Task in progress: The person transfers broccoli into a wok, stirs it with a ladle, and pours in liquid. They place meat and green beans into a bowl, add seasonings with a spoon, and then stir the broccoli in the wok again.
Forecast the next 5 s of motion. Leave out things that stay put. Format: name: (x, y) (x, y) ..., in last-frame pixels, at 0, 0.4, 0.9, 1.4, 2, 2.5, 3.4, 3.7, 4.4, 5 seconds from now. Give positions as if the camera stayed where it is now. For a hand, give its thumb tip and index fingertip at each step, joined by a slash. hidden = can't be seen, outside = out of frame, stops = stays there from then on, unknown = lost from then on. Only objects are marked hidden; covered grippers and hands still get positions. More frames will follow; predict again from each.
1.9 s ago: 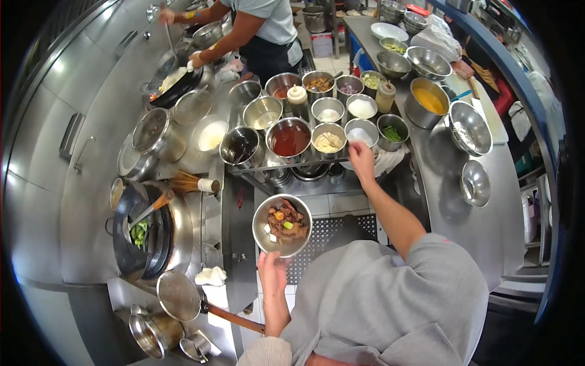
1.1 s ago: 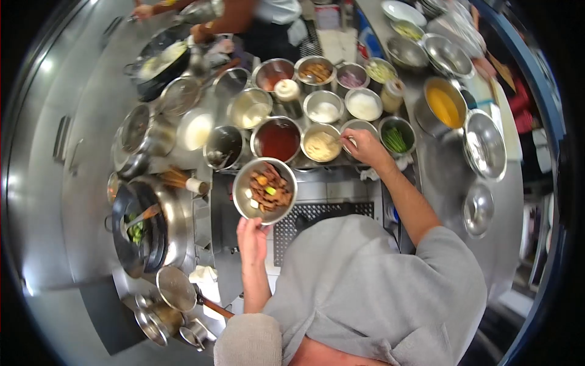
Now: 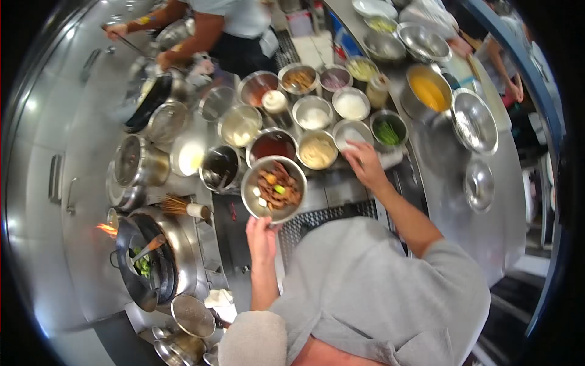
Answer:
steel bowl of browned meat slices: (274, 189) (279, 196) (279, 198) (278, 197) (277, 191) (293, 172) (295, 173) (293, 172) (274, 198) (276, 196)
metal seasoning spoon: (336, 151) (334, 146) (332, 149) (340, 147) (340, 148) (343, 140) (338, 143) (334, 142) (332, 149) (333, 148)
left hand: (267, 218)/(266, 208) (272, 224)/(269, 210) (270, 224)/(269, 214) (270, 223)/(269, 215) (269, 218)/(269, 213) (282, 196)/(282, 191) (284, 195)/(285, 192) (282, 197)/(283, 189) (266, 222)/(266, 216) (268, 220)/(267, 214)
right hand: (349, 157)/(347, 151) (339, 151)/(338, 147) (342, 152)/(341, 150) (350, 143)/(346, 143) (354, 144)/(349, 146) (368, 130)/(359, 133) (364, 135)/(357, 136) (361, 132)/(353, 133) (337, 144)/(337, 144) (342, 144)/(340, 146)

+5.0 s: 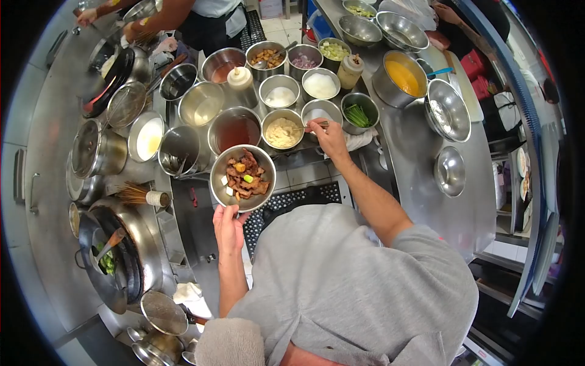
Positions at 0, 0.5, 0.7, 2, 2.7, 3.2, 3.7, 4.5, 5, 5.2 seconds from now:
steel bowl of browned meat slices: (242, 178) (248, 171) (258, 161) (232, 148) (247, 141) (277, 118) (278, 127) (281, 123) (309, 106) (309, 109)
metal seasoning spoon: (303, 127) (317, 125) (309, 135) (284, 89) (299, 82) (318, 102) (330, 81) (337, 83) (356, 83) (367, 94)
left hand: (234, 205)/(233, 199) (236, 198)/(237, 191) (241, 186)/(243, 182) (224, 180)/(221, 169) (237, 170)/(237, 162) (265, 144)/(266, 133) (264, 154)/(263, 144) (266, 152)/(265, 139) (293, 126)/(293, 122) (293, 131)/(293, 127)
right hand: (314, 123)/(311, 125) (342, 120)/(334, 120) (337, 128)/(325, 129) (293, 81)/(291, 85) (315, 72)/(310, 75) (338, 96)/(331, 95) (341, 80)/(339, 81) (355, 81)/(348, 84) (381, 80)/(373, 80) (389, 87)/(386, 80)

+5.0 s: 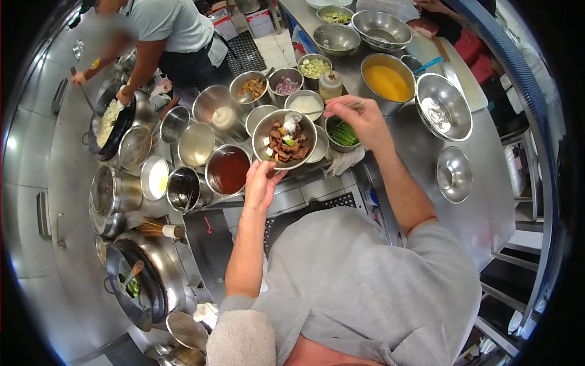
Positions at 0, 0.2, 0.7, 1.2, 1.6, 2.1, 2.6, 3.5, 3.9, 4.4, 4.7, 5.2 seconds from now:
steel bowl of browned meat slices: (284, 139) (285, 142) (241, 229) (250, 261) (331, 254) (442, 231) (458, 226) (458, 226) (458, 226) (458, 226) hidden hidden
metal seasoning spoon: (318, 112) (323, 126) (297, 138) (254, 309) hidden hidden hidden hidden hidden hidden hidden hidden
mesh strainer with wire handle: (103, 188) (103, 188) (103, 188) (103, 188) (103, 188) (103, 188) (103, 188) (103, 188) (103, 188) (103, 188) (103, 188) (96, 197)
left hand: (270, 162)/(270, 158) (270, 168)/(271, 162) (239, 255)/(235, 243) (248, 288)/(245, 279) (317, 280)/(319, 271) (427, 258)/(424, 252) (305, 291)/(308, 288) (267, 295)/(268, 291) (294, 269)/(296, 264) (196, 244)/(198, 236) (126, 167)/(135, 158) (106, 185)/(104, 188)
right hand: (340, 104)/(333, 105) (341, 115)/(336, 109) (301, 143)/(294, 138) (312, 300)/(300, 296) (388, 285)/(386, 280) (396, 292)/(394, 285) (353, 282)/(350, 274) (323, 258)/(319, 248) (371, 243)/(369, 234) (332, 235)/(327, 228) (314, 226)/(310, 219) (333, 226)/(332, 227)

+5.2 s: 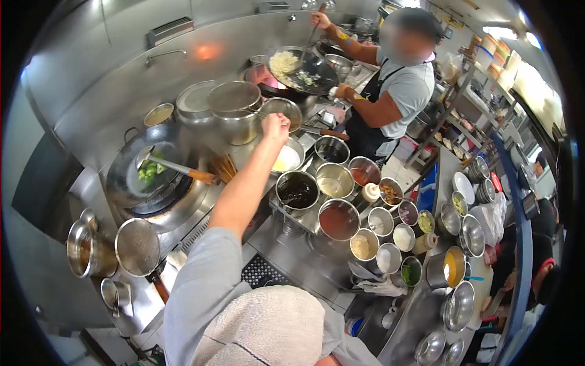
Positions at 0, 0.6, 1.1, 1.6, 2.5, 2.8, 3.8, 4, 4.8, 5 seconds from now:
mesh strainer with wire handle: (234, 97) (80, 150) (52, 206) (68, 178) (73, 237) stops
long ladle with wooden handle: (176, 167) (176, 167) (176, 167) (176, 167) (176, 167) (176, 167) (177, 159) (191, 165) (163, 165) (163, 167)
left hand: (279, 115)/(276, 114) (98, 237)/(97, 227) (99, 203)/(99, 204) (92, 243)/(90, 240) (168, 293)/(159, 284) (186, 299)/(180, 295) (151, 294)/(143, 286) (121, 301)/(107, 293) (119, 303)/(115, 308) (115, 305)/(111, 312)
right hand: (334, 316)/(331, 317) (333, 288)/(329, 289) (310, 295)/(309, 295) (320, 305)/(320, 305) (329, 299)/(328, 298) (262, 243)/(261, 229) (217, 180)/(202, 161) (228, 175)/(209, 161) (177, 182)/(173, 176) (174, 187)/(171, 177)

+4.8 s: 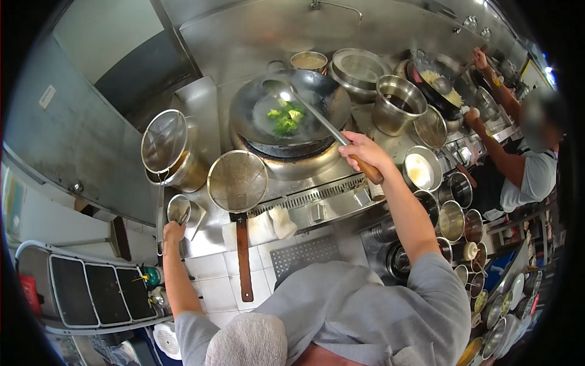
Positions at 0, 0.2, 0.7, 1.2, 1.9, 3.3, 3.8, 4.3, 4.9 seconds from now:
long ladle with wooden handle: (323, 122) (318, 122) (325, 125) (327, 128) (323, 118) (318, 118) (329, 128) (333, 132) (333, 132)
metal tongs with black grips: (181, 218) (178, 220) (196, 227) (241, 210) (236, 222) (254, 211) (283, 216) (401, 295) outside
left hand: (185, 226)/(176, 228) (182, 231)/(173, 235) (207, 241)/(193, 240) (244, 230)/(235, 221) (238, 241)/(230, 233) (255, 234)/(250, 228) (280, 239)/(284, 230) (386, 327)/(402, 315) outside
right hand: (340, 152)/(334, 141) (330, 153)/(327, 139) (331, 155)/(329, 143) (335, 157)/(330, 136) (329, 150)/(326, 132) (327, 146)/(327, 126) (341, 170)/(344, 153) (371, 331)/(397, 315) outside

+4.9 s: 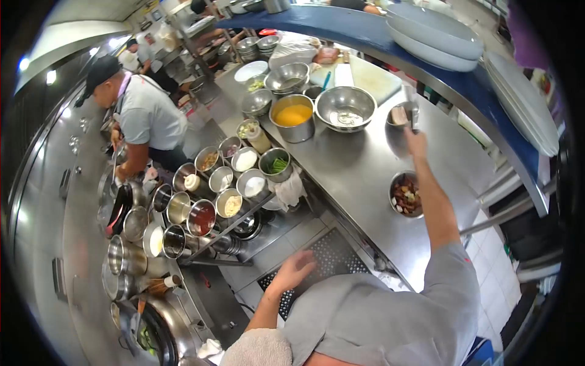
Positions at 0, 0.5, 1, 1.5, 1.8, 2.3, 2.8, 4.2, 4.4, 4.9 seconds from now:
metal tongs with black grips: (413, 117) (413, 107) (393, 109) (228, 204) (198, 264) (167, 271) (165, 248) (114, 251) (99, 241) (143, 283)
steel bowl with pork belly and green beans: (402, 116) (399, 115) (370, 138) (237, 246) (190, 282) (173, 293) (163, 275) (161, 289) (163, 292) (169, 305)
pork belly piece: (399, 114) (398, 113) (367, 140) (238, 247) (192, 284) (172, 285) (170, 265) (120, 258) hidden hidden
pork belly piece: hidden (393, 116) (359, 144) (233, 259) (191, 293) (174, 302) (163, 283) (164, 295) (166, 298) (172, 313)
left hand: (313, 265)/(310, 253) (299, 265)/(295, 257) (319, 226)/(322, 222) (237, 269)/(236, 266) (201, 296)/(200, 296) (183, 305)/(181, 305) (171, 286)/(170, 285) (168, 301)/(168, 298) (171, 304)/(169, 300) (181, 316)/(178, 314)
right hand: (405, 128)/(408, 134) (413, 123)/(414, 128) (395, 136)/(398, 142) (248, 222)/(257, 221) (208, 258)/(207, 247) (169, 262)/(170, 257) (163, 234)/(168, 230) (112, 245)/(111, 244) (98, 233)/(98, 230) (138, 269)/(134, 263)

